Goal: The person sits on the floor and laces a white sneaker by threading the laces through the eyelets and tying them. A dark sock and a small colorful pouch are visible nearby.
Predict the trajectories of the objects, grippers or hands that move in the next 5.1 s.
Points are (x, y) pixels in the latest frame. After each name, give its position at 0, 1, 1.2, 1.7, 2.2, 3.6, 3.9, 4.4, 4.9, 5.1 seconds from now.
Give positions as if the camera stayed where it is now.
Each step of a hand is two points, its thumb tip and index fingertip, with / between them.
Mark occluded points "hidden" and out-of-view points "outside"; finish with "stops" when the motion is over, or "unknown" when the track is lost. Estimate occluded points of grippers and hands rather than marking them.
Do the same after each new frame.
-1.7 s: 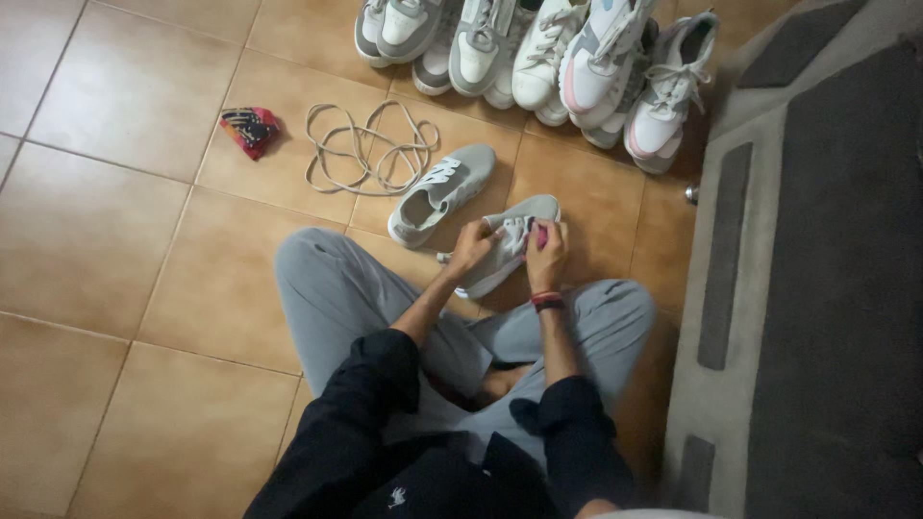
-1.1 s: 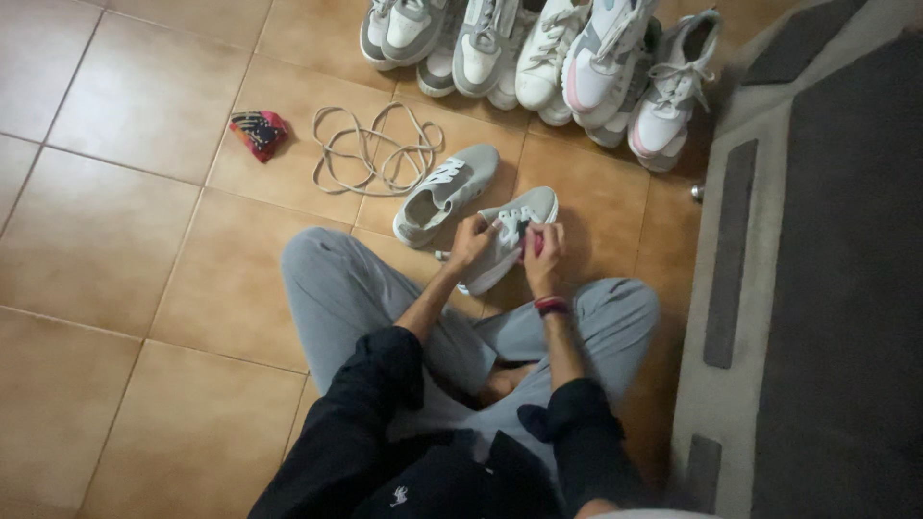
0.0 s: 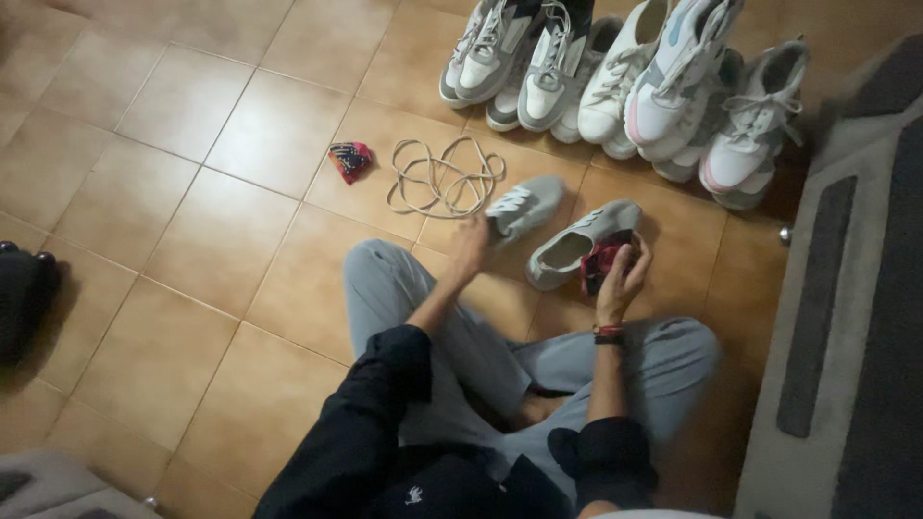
gray sneaker with white laces: (516, 212) (600, 238) stops
black and pink sock-like cloth: (604, 264) (601, 248) (600, 254) (600, 259) (536, 261) (557, 271) (554, 259) (536, 260) (595, 235) (571, 230)
loose white shoelace: (467, 179) (505, 224) (515, 245) (518, 252) (510, 239) (525, 281) (522, 281) (541, 216) (549, 208) (556, 231)
loose white shoelace: (418, 179) (421, 188) (424, 198) stops
left hand: (493, 240)/(481, 217) (501, 248)/(504, 240) (490, 226)/(487, 223) (471, 233)/(465, 231) (511, 240)/(512, 233) (552, 254)/(549, 249) (558, 248)/(555, 237) (539, 185)/(535, 186) (530, 194)/(525, 190) (573, 238)/(566, 224)
right hand: (629, 248)/(639, 237) (612, 247)/(629, 242) (616, 249)/(631, 242) (611, 249)/(626, 239) (538, 256)/(549, 233) (604, 256)/(585, 237) (571, 258)/(575, 235) (557, 247)/(557, 234) (622, 242)/(626, 225) (592, 245)/(593, 228)

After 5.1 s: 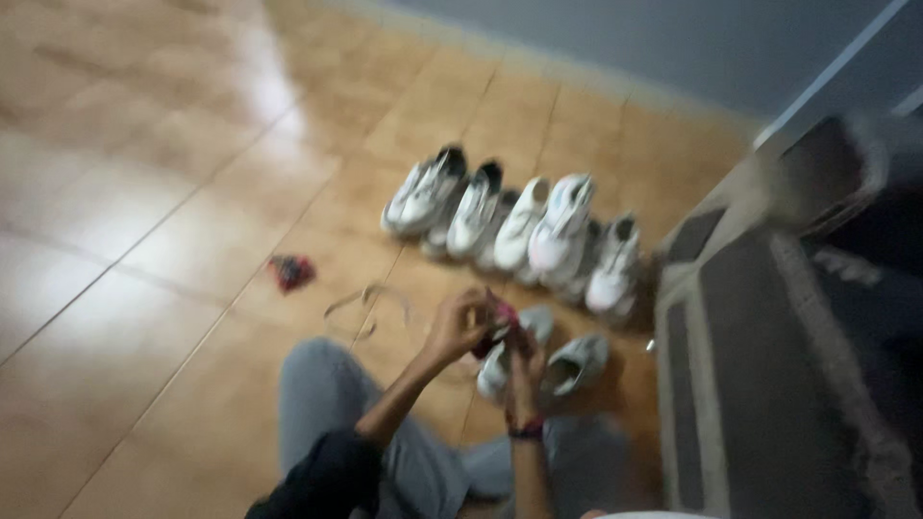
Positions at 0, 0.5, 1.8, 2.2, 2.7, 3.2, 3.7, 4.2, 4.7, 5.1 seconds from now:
black and pink sock-like cloth: (498, 324) (464, 368) (491, 335) (479, 372) (464, 391) (471, 384) (478, 385) (467, 388) (486, 388) (472, 406)
loose white shoelace: (487, 320) (469, 329) (485, 340) (473, 354) (479, 337) (476, 337) (485, 352) (467, 332) (489, 353) (448, 325)
left hand: (501, 321)/(495, 311) (480, 301)/(474, 299) (501, 328)/(502, 322) (492, 329)/(494, 325) (450, 291)/(458, 304) (475, 324)/(478, 324) (463, 325)/(448, 355) (458, 299)/(461, 303) (490, 347)/(479, 357) (423, 271)/(425, 273)
right hand: (514, 335)/(514, 323) (472, 359)/(467, 349) (504, 342)/(501, 330) (492, 345)/(484, 340) (482, 366)/(479, 358) (479, 365)/(474, 356) (492, 364)/(488, 358) (482, 373)/(478, 367) (492, 367)/(489, 361) (485, 387)/(484, 381)

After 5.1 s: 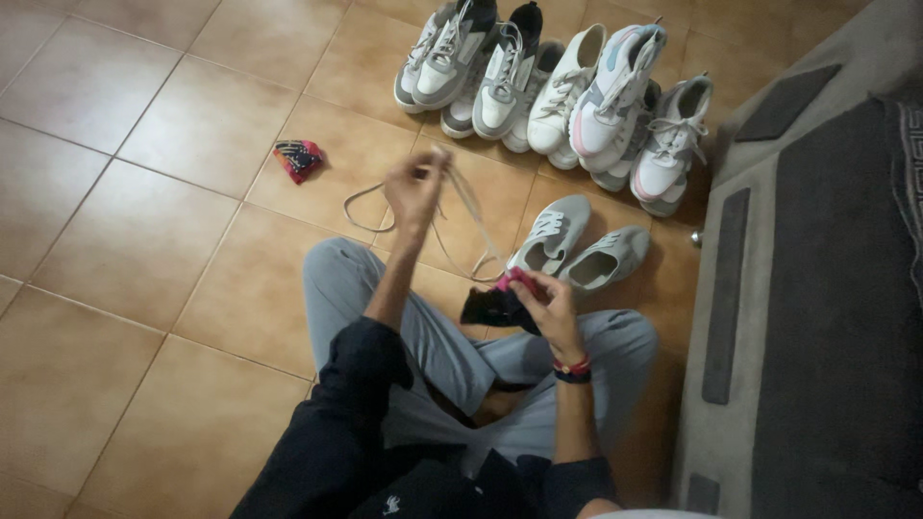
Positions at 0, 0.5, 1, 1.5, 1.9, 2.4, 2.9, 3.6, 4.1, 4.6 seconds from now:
black and pink sock-like cloth: (500, 303) (521, 287) (510, 303) (517, 292) (529, 303) (502, 284) (529, 261) (540, 275) (530, 287) (522, 293)
loose white shoelace: (475, 216) (501, 238) (480, 216) (513, 242) (447, 226) (494, 251) (483, 258) (487, 261) (472, 252) (467, 251)
left hand: (443, 152)/(445, 154) (525, 252)/(516, 262) (451, 157)/(445, 162) (515, 216)/(513, 220) (419, 157)/(425, 161) (489, 249)/(486, 238) (535, 294)/(523, 285) (542, 244)/(543, 238) (541, 255)/(546, 248) (540, 252)/(539, 245)
right hand: (515, 284)/(514, 277) (526, 265)/(522, 258) (526, 279)/(522, 271) (528, 279)/(524, 272) (542, 285)/(537, 279) (532, 274)/(515, 261) (550, 273)/(535, 266) (568, 270)/(556, 256) (549, 267)/(541, 258) (542, 269)/(532, 258)

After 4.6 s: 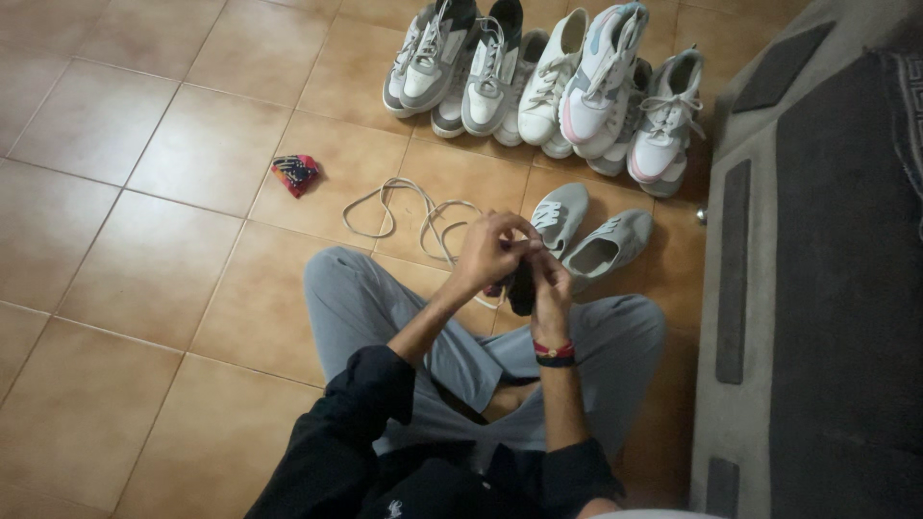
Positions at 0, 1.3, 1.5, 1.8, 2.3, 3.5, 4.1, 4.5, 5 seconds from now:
black and pink sock-like cloth: (521, 284) (501, 303) (515, 290) (505, 287) (514, 288) (524, 296) (532, 311) (524, 289) (547, 295)
loose white shoelace: (461, 245) (484, 225) (504, 246) (494, 232) (520, 246) (523, 249) (460, 202) (527, 242) (486, 191)
left hand: (534, 241)/(532, 234) (434, 169)/(449, 180) (512, 251)/(512, 255) (489, 215)/(500, 217) (526, 251)/(532, 251) (510, 230)/(503, 226) (395, 151)/(408, 156) (531, 256)/(529, 252) (484, 185)/(475, 187)
right hand: (538, 258)/(528, 248) (523, 271)/(518, 266) (526, 264)/(520, 260) (517, 269)/(513, 266) (531, 265)/(526, 263) (545, 273)/(539, 270) (565, 279)/(559, 272) (539, 266)/(533, 260) (580, 269)/(571, 263)

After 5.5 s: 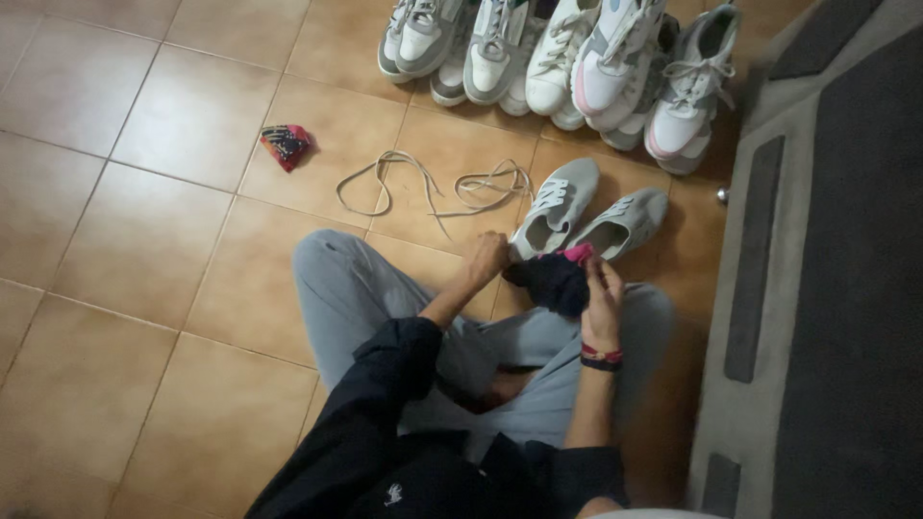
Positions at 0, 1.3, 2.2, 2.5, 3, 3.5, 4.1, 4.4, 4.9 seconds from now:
black and pink sock-like cloth: (554, 280) (522, 291) (501, 301) (513, 292) (503, 296) (505, 292) (516, 291) stops
loose white shoelace: (384, 185) (380, 208) (400, 237) (405, 251) (436, 246) (455, 253) (461, 263) (462, 237) (505, 268)
left hand: (506, 250)/(499, 249) (522, 254)/(516, 245) (480, 191)/(486, 190) (521, 252)/(531, 257) (455, 197)/(477, 202) (478, 229)/(484, 223) (520, 262)/(519, 258) (444, 192)/(447, 203) (520, 263)/(513, 259)
right hand: (593, 262)/(583, 251) (534, 258)/(523, 254) (519, 278)/(514, 275) (527, 269)/(523, 263) (526, 271)/(522, 266) (526, 272)/(525, 267) (525, 267)/(523, 261) (540, 277)/(539, 272) (526, 268)/(523, 264)

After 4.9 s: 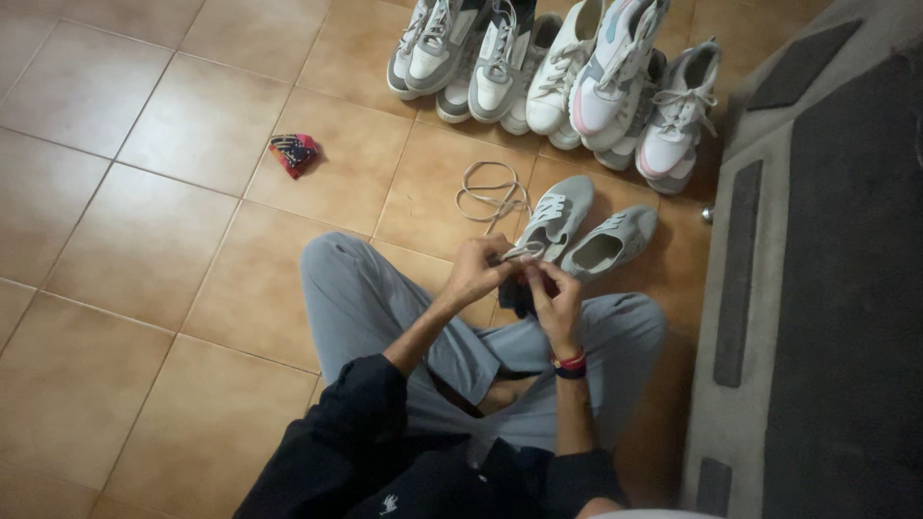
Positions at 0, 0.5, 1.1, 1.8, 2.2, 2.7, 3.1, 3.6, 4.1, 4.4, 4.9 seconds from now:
black and pink sock-like cloth: (518, 293) (532, 286) (509, 293) (510, 297) (529, 285) (516, 267) (520, 277) (516, 283) (517, 281) (509, 287) (509, 284)
loose white shoelace: (515, 254) (492, 231) (488, 239) (487, 251) (465, 245) (477, 249) (499, 268) (492, 288) (503, 263) (500, 242) (496, 248)
left hand: (522, 262)/(515, 259) (499, 245)/(495, 217) (478, 211)/(477, 211) (474, 232)/(488, 222) (468, 214)/(468, 214) (498, 273)/(511, 259) (490, 262)/(510, 244) (513, 259)/(521, 243) (514, 248)/(510, 243) (486, 209)/(482, 208) (484, 223)/(493, 232)
right hand: (528, 267)/(524, 264) (543, 268)/(545, 262) (533, 272)/(530, 268) (534, 273)/(533, 269) (547, 263)/(541, 257) (536, 256)/(532, 247) (537, 256)/(533, 247) (527, 258)/(524, 247) (518, 254)/(512, 250) (514, 270)/(507, 269) (509, 270)/(507, 268)

